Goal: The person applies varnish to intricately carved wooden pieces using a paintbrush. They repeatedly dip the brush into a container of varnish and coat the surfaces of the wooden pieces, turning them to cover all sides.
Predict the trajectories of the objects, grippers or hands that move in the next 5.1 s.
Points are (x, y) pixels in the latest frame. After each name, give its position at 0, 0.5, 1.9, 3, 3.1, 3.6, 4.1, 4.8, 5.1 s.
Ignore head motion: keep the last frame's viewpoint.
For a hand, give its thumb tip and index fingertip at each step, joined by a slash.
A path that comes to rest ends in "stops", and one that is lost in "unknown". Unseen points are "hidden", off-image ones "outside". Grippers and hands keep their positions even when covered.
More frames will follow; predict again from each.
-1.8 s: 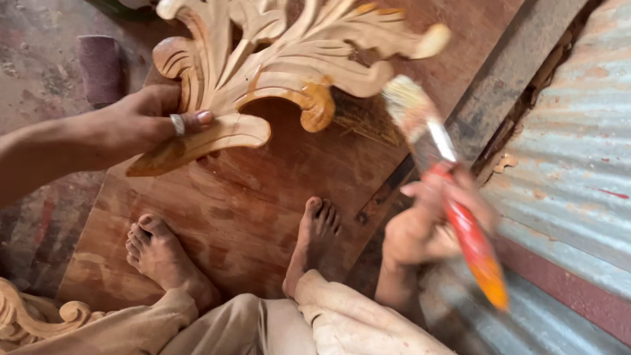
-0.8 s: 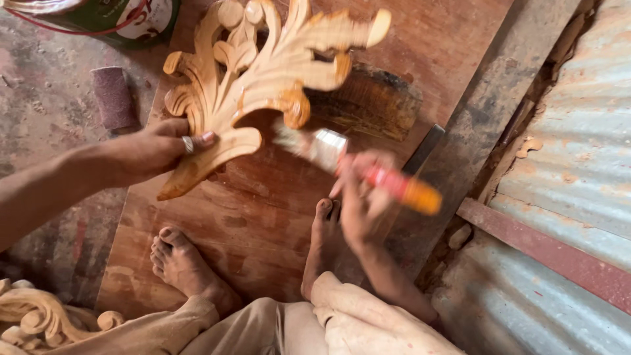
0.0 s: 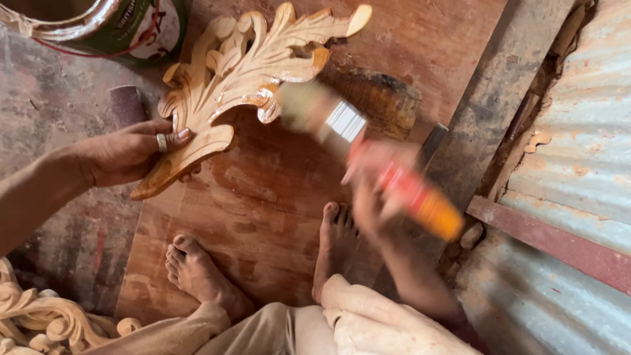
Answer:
carved wooden leaf ornament: (242, 79) (242, 86) (231, 135) (271, 108) (266, 106) (271, 107) (263, 109) (257, 112) (261, 106)
red and orange handled paintbrush: (367, 153) (366, 148) (477, 162) (438, 195) (407, 188) (389, 182) (403, 181) (393, 186) (432, 193)
left hand: (181, 136)/(199, 147) (189, 138)/(201, 152) (188, 150)/(208, 171) (250, 128)/(228, 97) (247, 107)/(231, 88) (221, 71)/(233, 68) (226, 93)/(211, 81) (197, 68)/(197, 67) (216, 83)/(218, 75)
right hand: (370, 162)/(382, 161) (349, 153)/(359, 151) (470, 166)/(490, 173) (431, 193)/(441, 192) (400, 186)/(409, 183) (383, 178)/(393, 178) (406, 184)/(414, 183) (405, 184)/(400, 183) (430, 190)/(432, 190)

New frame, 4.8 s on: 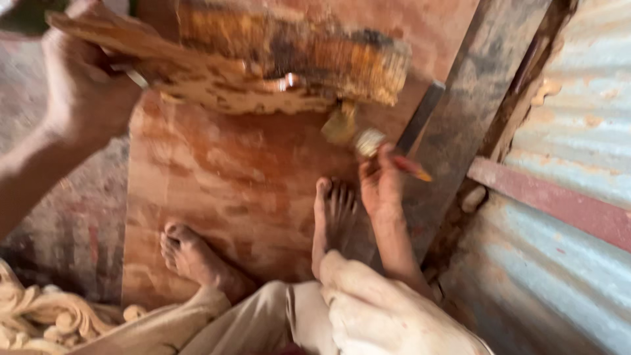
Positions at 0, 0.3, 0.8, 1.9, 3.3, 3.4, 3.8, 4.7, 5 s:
carved wooden leaf ornament: (212, 79) (214, 72) (201, 75) (176, 68) (285, 93) (270, 95) (263, 78) (256, 96) (246, 116)
red and orange handled paintbrush: (380, 150) (417, 153) (376, 135) (427, 113) outside outside outside outside (534, 66)
left hand: (128, 32)/(128, 31) (155, 48)/(155, 38) (153, 44)/(152, 31) (145, 65)/(136, 42) (239, 166)/(258, 167) (235, 167)/(252, 168) (247, 176)/(248, 172) (225, 178)/(243, 181) (187, 194)/(209, 204)
right hand: (392, 146)/(386, 145) (415, 149)/(417, 149) (358, 134)/(367, 129) (413, 106)/(420, 109) unknown

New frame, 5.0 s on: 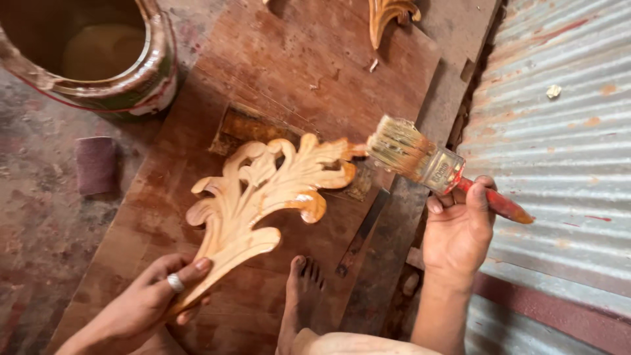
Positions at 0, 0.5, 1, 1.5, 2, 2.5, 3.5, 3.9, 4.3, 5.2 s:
carved wooden leaf ornament: (264, 195) (253, 185) (251, 179) (279, 157) (314, 136) (278, 124) (291, 133) (286, 134) (294, 139) (297, 144)
red and orange handled paintbrush: (454, 179) (427, 186) (423, 181) (429, 183) (434, 183) (391, 184) (372, 178) (381, 189) (375, 186) (389, 175)
left hand: (206, 257)/(212, 271) (198, 244)/(205, 264) (178, 222)/(185, 213) (219, 190)/(223, 156) (300, 136)/(305, 119) (261, 99)/(258, 92) (274, 141)/(261, 115) (265, 134)/(255, 116) (281, 145)/(274, 124) (276, 145)/(277, 132)
right hand: (484, 187)/(481, 182) (435, 191)/(447, 191) (437, 187)/(444, 186) (448, 188)/(448, 187) (451, 189)/(448, 189) (396, 182)/(403, 179) (365, 175)/(374, 178) (375, 193)/(387, 192) (369, 192)/(381, 188) (400, 182)/(408, 180)

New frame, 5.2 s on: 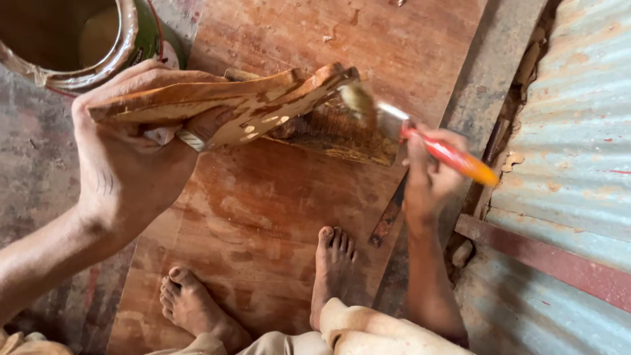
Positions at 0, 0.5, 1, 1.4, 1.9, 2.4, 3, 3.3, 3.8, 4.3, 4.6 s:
carved wooden leaf ornament: (246, 106) (265, 161) (275, 135) (278, 139) (279, 111) (273, 120) (288, 143) (284, 137) (278, 117) (267, 111) (277, 110)
red and orange handled paintbrush: (411, 132) (456, 147) (411, 164) (407, 164) (422, 175) (382, 178) (389, 176) (378, 166) (389, 163) (399, 168) (359, 159)
left hand: (217, 110)/(215, 95) (222, 234)/(244, 223) (186, 176)/(252, 172) (219, 173)/(225, 175) (232, 161)/(231, 133) (212, 152)/(210, 138) (216, 167)/(227, 146) (229, 168)/(233, 143) (213, 153)/(214, 137) (222, 167)/(215, 145) (230, 169)/(224, 144)
right hand: (426, 140)/(437, 136) (466, 151)/(478, 151) (419, 173)/(433, 171) (408, 170)/(424, 165) (427, 182)/(444, 177) (384, 183)/(399, 180) (375, 174)/(387, 172) (379, 166)/(388, 163) (377, 166)/(389, 163) (392, 171)/(405, 168) (344, 157)/(357, 153)

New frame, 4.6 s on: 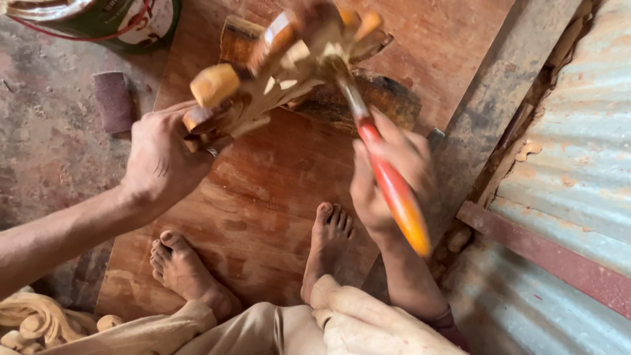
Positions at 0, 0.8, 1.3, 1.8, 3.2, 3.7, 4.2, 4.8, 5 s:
carved wooden leaf ornament: (281, 74) (266, 75) (242, 91) (245, 99) (253, 89) (247, 92) (236, 101) (255, 108) (270, 115)
red and orange handled paintbrush: (373, 138) (370, 130) (327, 68) (321, 71) (456, 181) (320, 134) (350, 129) (360, 136) (362, 140)
left hand: (225, 138)/(219, 109) (228, 145)/(218, 118) (220, 137)/(222, 130) (223, 145)/(228, 141) (189, 92)/(213, 76) (171, 116)/(216, 102) (178, 106)/(183, 103) (178, 101)/(176, 63) (204, 143)/(190, 139)
right hand: (355, 135)/(372, 131) (351, 131)/(358, 128) (346, 95)/(353, 83) (292, 54)/(293, 45) (439, 173)/(454, 174) (324, 139)/(332, 139) (344, 130)/(352, 126) (350, 135)/(361, 133) (352, 138)/(362, 134)

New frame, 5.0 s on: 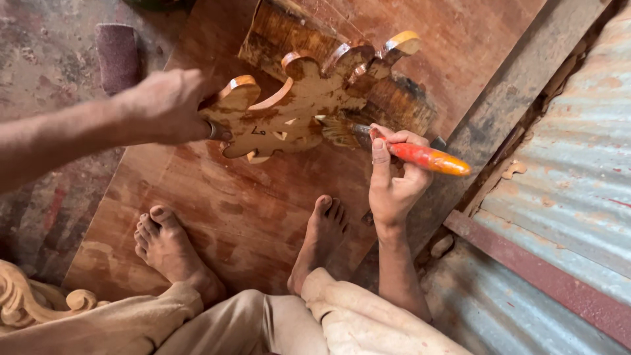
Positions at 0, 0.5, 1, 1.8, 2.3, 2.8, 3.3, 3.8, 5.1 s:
carved wooden leaf ornament: (291, 104) (331, 110) (320, 83) (290, 68) (271, 69) (263, 68) (261, 63) (319, 73) (289, 102)
red and orange handled paintbrush: (389, 144) (432, 182) (428, 180) (360, 145) (449, 130) (388, 104) (445, 125) (551, 218) (369, 120)
left hand: (219, 122)/(203, 115) (228, 140)/(231, 114) (241, 130)/(239, 112) (258, 119)/(246, 116) (239, 112)/(241, 112) (229, 118)/(232, 117) (221, 113)/(229, 110) (228, 94)/(233, 73) (241, 112)/(239, 93)
right hand: (380, 141)/(390, 138) (405, 175)/(418, 173) (409, 167)/(421, 164) (351, 141)/(358, 143) (441, 123)/(450, 125) (399, 105)/(405, 105) (414, 108)/(420, 109) (543, 216)/(546, 219) (357, 104)/(350, 103)

